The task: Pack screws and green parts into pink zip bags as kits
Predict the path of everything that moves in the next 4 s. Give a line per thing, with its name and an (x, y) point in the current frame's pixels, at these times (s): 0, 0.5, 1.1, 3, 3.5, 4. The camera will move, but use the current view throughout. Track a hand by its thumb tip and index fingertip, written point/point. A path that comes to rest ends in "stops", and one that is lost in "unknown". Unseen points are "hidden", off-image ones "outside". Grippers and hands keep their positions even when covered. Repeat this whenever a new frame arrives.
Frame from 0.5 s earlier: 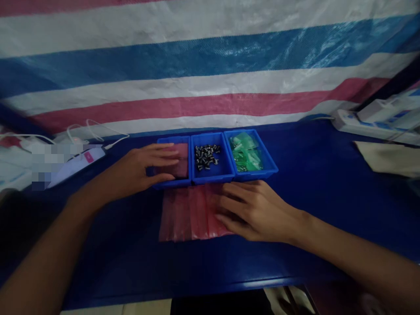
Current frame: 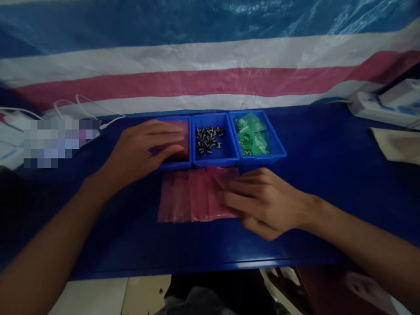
pink zip bag with parts: (220, 192) (236, 170) (214, 140) (218, 129) (209, 140) (208, 164)
right hand: (232, 206)/(223, 207) (270, 179)/(255, 166) (245, 159)/(253, 119) (254, 179)/(277, 160) (252, 152)/(255, 143) (239, 175)/(232, 173)

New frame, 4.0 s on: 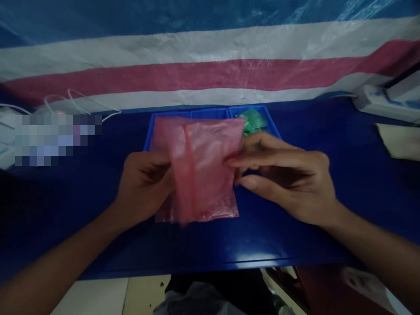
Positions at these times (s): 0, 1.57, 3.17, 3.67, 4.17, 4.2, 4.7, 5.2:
pink zip bag with parts: (226, 208) (224, 144) (229, 120) (221, 143) (194, 136) (182, 125) (170, 133) (166, 131)
pink zip bag with parts: (193, 201) (193, 201) (193, 201) (193, 201) (193, 201) (193, 201) (193, 201) (230, 165)
left hand: (184, 151)/(192, 165) (192, 183)/(193, 166) (181, 140)/(158, 125) (183, 156)/(167, 136) (183, 137)/(172, 116) (174, 130)/(161, 109) (168, 146)/(173, 142) (207, 214)/(218, 164)
right hand: (239, 177)/(232, 176) (265, 166)/(254, 146) (260, 153)/(268, 160) (283, 138)/(277, 172) (235, 169)/(220, 159) (235, 168)/(219, 161) (210, 212)/(198, 203) (254, 182)/(247, 170)

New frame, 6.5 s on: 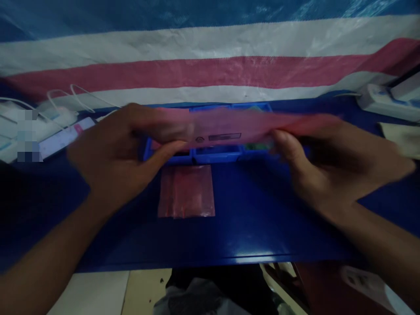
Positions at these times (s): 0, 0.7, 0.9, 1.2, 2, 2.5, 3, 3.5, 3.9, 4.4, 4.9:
pink zip bag with parts: (226, 128) (225, 153) (225, 160) (235, 142) (258, 196) (208, 155) (169, 128) (169, 128) (169, 128) (169, 128) hidden
pink zip bag with parts: (194, 191) (194, 191) (194, 191) (194, 191) (194, 191) (194, 191) (194, 191) (195, 189) (217, 186) (227, 127) (216, 149)

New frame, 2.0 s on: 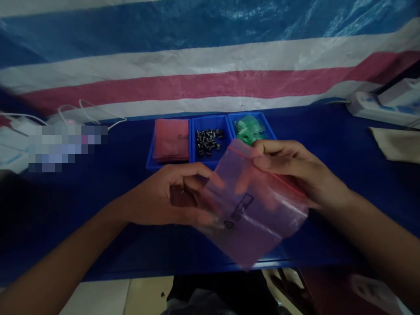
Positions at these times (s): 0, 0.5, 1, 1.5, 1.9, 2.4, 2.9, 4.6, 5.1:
pink zip bag with parts: (253, 201) (206, 164) (171, 139) (171, 139) (171, 139) (171, 139) hidden hidden hidden
pink zip bag with parts: (195, 201) (195, 201) (195, 201) (196, 196) (216, 192) (224, 138) (214, 157) hidden (226, 143)
left hand: (214, 219)/(217, 194) (184, 140)/(187, 133) (165, 127)/(157, 105) (177, 156)/(180, 147) (198, 178)/(200, 130) (196, 169)/(188, 146) (189, 149)/(188, 132) unknown
right hand: (254, 157)/(261, 173) (230, 174)/(222, 168) (204, 226)/(189, 210) (209, 211)/(202, 206) (233, 182)/(207, 174) (253, 153)/(267, 140) (240, 170)/(248, 166) unknown

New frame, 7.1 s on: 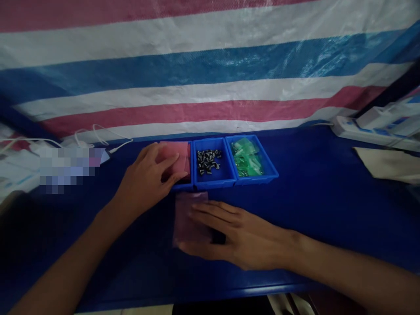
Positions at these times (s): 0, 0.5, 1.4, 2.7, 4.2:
pink zip bag with parts: (175, 158) (175, 159) (179, 165) hidden hidden
pink zip bag with parts: (192, 219) (200, 220) (208, 216) (223, 171) hidden
left hand: (184, 169)/(177, 158) (180, 166)/(174, 159) (186, 165)/(191, 157) (194, 164)/(181, 140) unknown
right hand: (210, 242)/(184, 242) (219, 232)/(200, 223) (224, 219)/(201, 212) (255, 167)/(256, 178) unknown

